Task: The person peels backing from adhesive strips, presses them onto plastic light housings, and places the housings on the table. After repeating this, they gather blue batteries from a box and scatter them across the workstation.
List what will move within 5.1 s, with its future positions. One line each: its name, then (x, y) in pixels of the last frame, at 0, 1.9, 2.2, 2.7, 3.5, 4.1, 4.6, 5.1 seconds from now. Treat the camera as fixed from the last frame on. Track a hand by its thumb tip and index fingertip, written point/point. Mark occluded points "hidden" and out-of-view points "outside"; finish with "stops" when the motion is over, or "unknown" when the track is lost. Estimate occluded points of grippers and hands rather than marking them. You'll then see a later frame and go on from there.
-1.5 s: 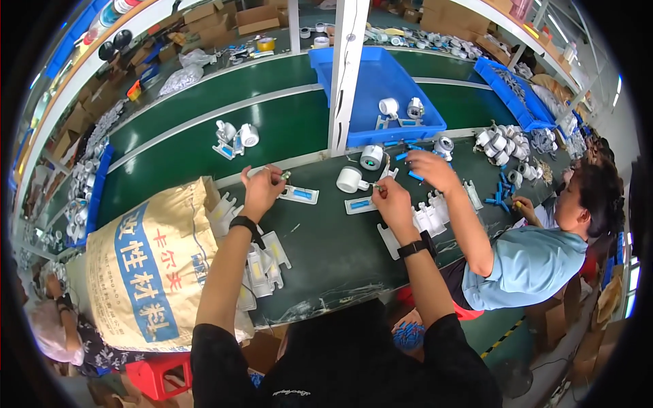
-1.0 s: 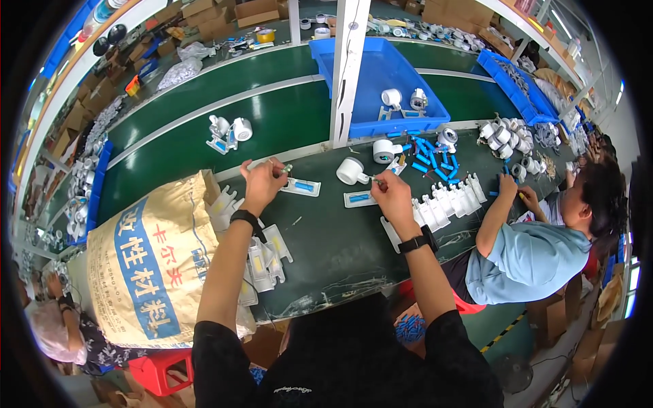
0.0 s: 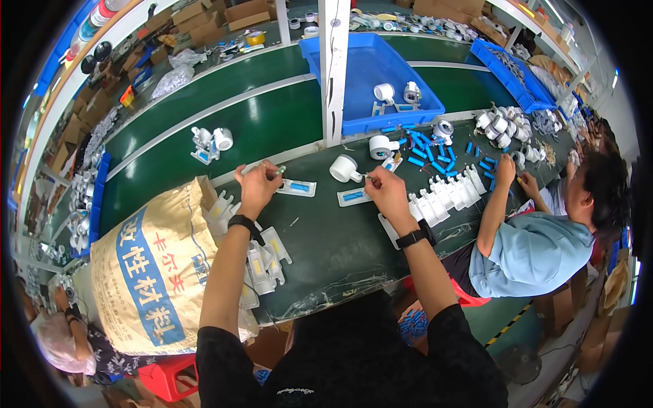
white fan assembly with blue battery: (284, 182) (216, 148) stops
white fan assembly with blue battery: (349, 178) (242, 130) stops
white fan assembly with blue battery: (384, 151) (376, 158) (294, 174) (280, 180) (279, 183) (269, 184) (273, 183) (274, 186)
left hand: (278, 176)/(275, 172) (325, 168)/(315, 153) (291, 167)/(279, 167) (267, 164)/(245, 167) (283, 188)/(286, 172) (257, 177)/(256, 161) (249, 214)/(253, 212) (246, 227)/(241, 207)
right hand: (368, 180)/(372, 176) (373, 166)/(378, 151) (305, 178)/(311, 162) (311, 198)/(310, 180) (296, 183)/(295, 179) (294, 184)/(291, 177) (292, 183)/(296, 177) (291, 185)/(296, 180)

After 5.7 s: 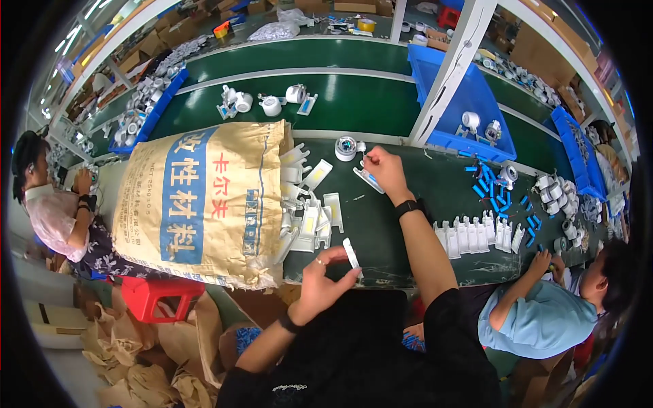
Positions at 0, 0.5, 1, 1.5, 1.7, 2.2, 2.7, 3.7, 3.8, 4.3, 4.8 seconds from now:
white fan assembly with blue battery: (355, 159) (357, 157) (335, 113) (326, 98) stops
white plastic housing with adhesive strip: (352, 257) (352, 248) (352, 258) (356, 260) (351, 285) (341, 261) (379, 247) (394, 252) (395, 252) (399, 265) (431, 259)
white plastic housing with adhesive strip: (317, 174) (317, 174) (317, 174) (317, 174) (317, 174) (360, 184) (373, 207) stops
yellow adhesive backing strips: hidden hidden hidden hidden hidden hidden hidden hidden hidden (419, 256) (473, 284)
left hand: (357, 270)/(346, 251) (354, 260)/(346, 243) (356, 269)/(346, 250) (351, 271)/(350, 249) (341, 285)/(356, 270) (324, 251)/(343, 242) (371, 243)/(376, 228) (391, 248)/(393, 232) (392, 248)/(394, 232) (399, 262)/(403, 245) (432, 252)/(432, 243)
right hand: (364, 160)/(369, 157) (368, 158)/(374, 154) (332, 125)/(345, 108) (343, 197)/(337, 189) (337, 195)/(326, 180) (369, 195)/(367, 176) (389, 264)/(390, 255) (407, 269)/(409, 260) (405, 270)/(407, 261) (426, 263)/(429, 256) (474, 292)/(476, 289)

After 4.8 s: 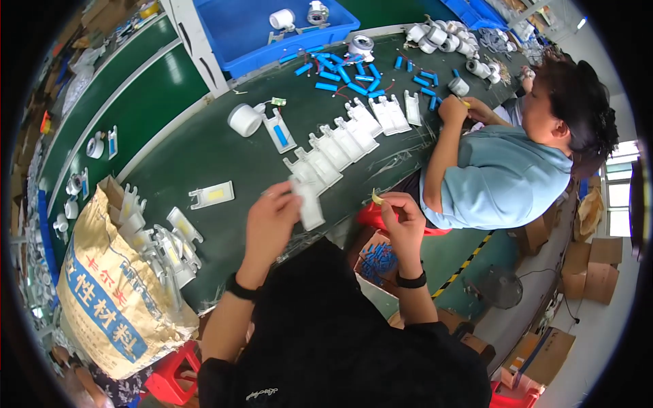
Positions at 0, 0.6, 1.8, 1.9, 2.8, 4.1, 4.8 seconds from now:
white plastic housing with adhesive strip: (307, 202) (396, 160) stops
white plastic housing with adhesive strip: (212, 195) (212, 195) (234, 244) (234, 244) (244, 240) (376, 174) (376, 174)
white plastic housing with adhesive strip: hidden hidden hidden hidden hidden (183, 218) (219, 259)
yellow adhesive backing strips: (377, 197) (369, 238) hidden hidden hidden hidden hidden
left hand: (299, 199)/(295, 186) (285, 182)/(288, 158) (218, 248)/(221, 222) (219, 248)/(222, 222) (234, 242)/(235, 221) (187, 213)/(174, 204) (203, 260)/(214, 257)
right hand: (384, 206)/(383, 202) (379, 232)/(379, 233) (256, 263)/(243, 258) (254, 263)/(242, 259) (258, 257)/(252, 253) (281, 249)/(274, 254) (214, 248)/(217, 253)

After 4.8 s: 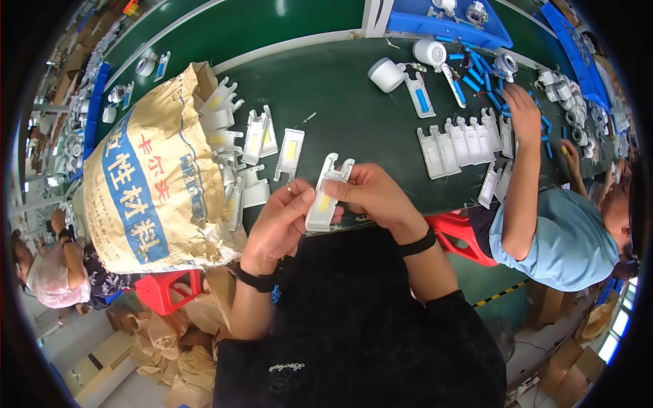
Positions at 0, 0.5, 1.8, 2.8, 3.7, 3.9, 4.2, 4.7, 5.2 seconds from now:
white plastic housing with adhesive strip: (328, 193) (326, 182) (467, 187) stops
white plastic housing with adhesive strip: hidden hidden hidden (323, 194) (331, 187) (335, 189) (338, 189) (353, 196) (430, 197)
yellow adhesive backing strips: hidden hidden (434, 245) hidden hidden hidden hidden (402, 205) (457, 255)
left hand: (305, 186)/(316, 189) (316, 183)/(321, 160) (451, 189)/(452, 174) (304, 207)/(314, 173) (316, 182)/(324, 152) (321, 185)/(329, 156) (327, 186)/(336, 159) (343, 191)/(355, 171) (416, 180)/(416, 165)
right hand: (326, 179)/(322, 186) (340, 209)/(335, 200) (441, 246)/(443, 242) (322, 181)/(333, 166) (350, 213)/(344, 205) (350, 217)/(345, 212) (350, 217)/(347, 211) (383, 201)/(385, 195) (465, 241)/(469, 236)

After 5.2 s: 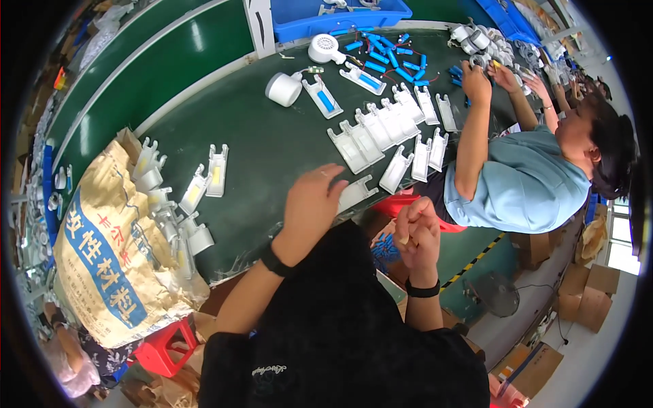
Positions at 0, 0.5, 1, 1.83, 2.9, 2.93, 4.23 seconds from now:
white fan assembly with blue battery: (302, 93) (302, 90) (261, 108) (252, 119) (271, 113) stops
white fan assembly with blue battery: (342, 62) (342, 62) (342, 62) (342, 62) (343, 61) (346, 61) (332, 72)
left hand: (341, 180)/(337, 167) (280, 102)/(266, 76) (211, 126)/(220, 97) (198, 357)/(191, 350) (249, 117)/(249, 90) (258, 116)/(260, 90) (255, 110)/(259, 102)
right hand: (408, 224)/(411, 217) (359, 149)/(346, 149) (304, 82)/(306, 98) (246, 255)/(239, 245) (367, 68)/(369, 56) (368, 65)/(369, 54) (343, 80)/(348, 69)

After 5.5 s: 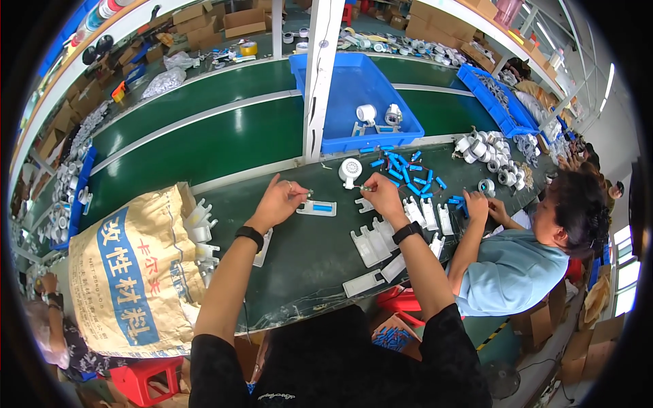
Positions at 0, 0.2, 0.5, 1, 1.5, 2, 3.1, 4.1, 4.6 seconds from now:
white fan assembly with blue battery: (308, 204) (308, 205) (281, 181) (223, 157) (219, 153) (221, 149) (232, 151) (213, 161) (210, 163)
white fan assembly with blue battery: (355, 181) (355, 182) (348, 186) (259, 153) (263, 139) (266, 140) (222, 138) stops
left hand: (302, 198)/(305, 195) (300, 196)/(304, 194) (271, 165)/(271, 163) (217, 144)/(212, 141) (211, 143)/(207, 141) (217, 144)/(214, 139) (234, 168)/(231, 154) (221, 159)/(225, 160) (219, 162)/(221, 161)
right hand: (363, 192)/(369, 188) (362, 193)/(369, 189) (348, 178)/(356, 172) (260, 138)/(267, 133) (270, 135)/(278, 131) (281, 136)/(288, 134) (279, 277)/(272, 270) (296, 302)/(291, 296) (298, 300)/(292, 295)

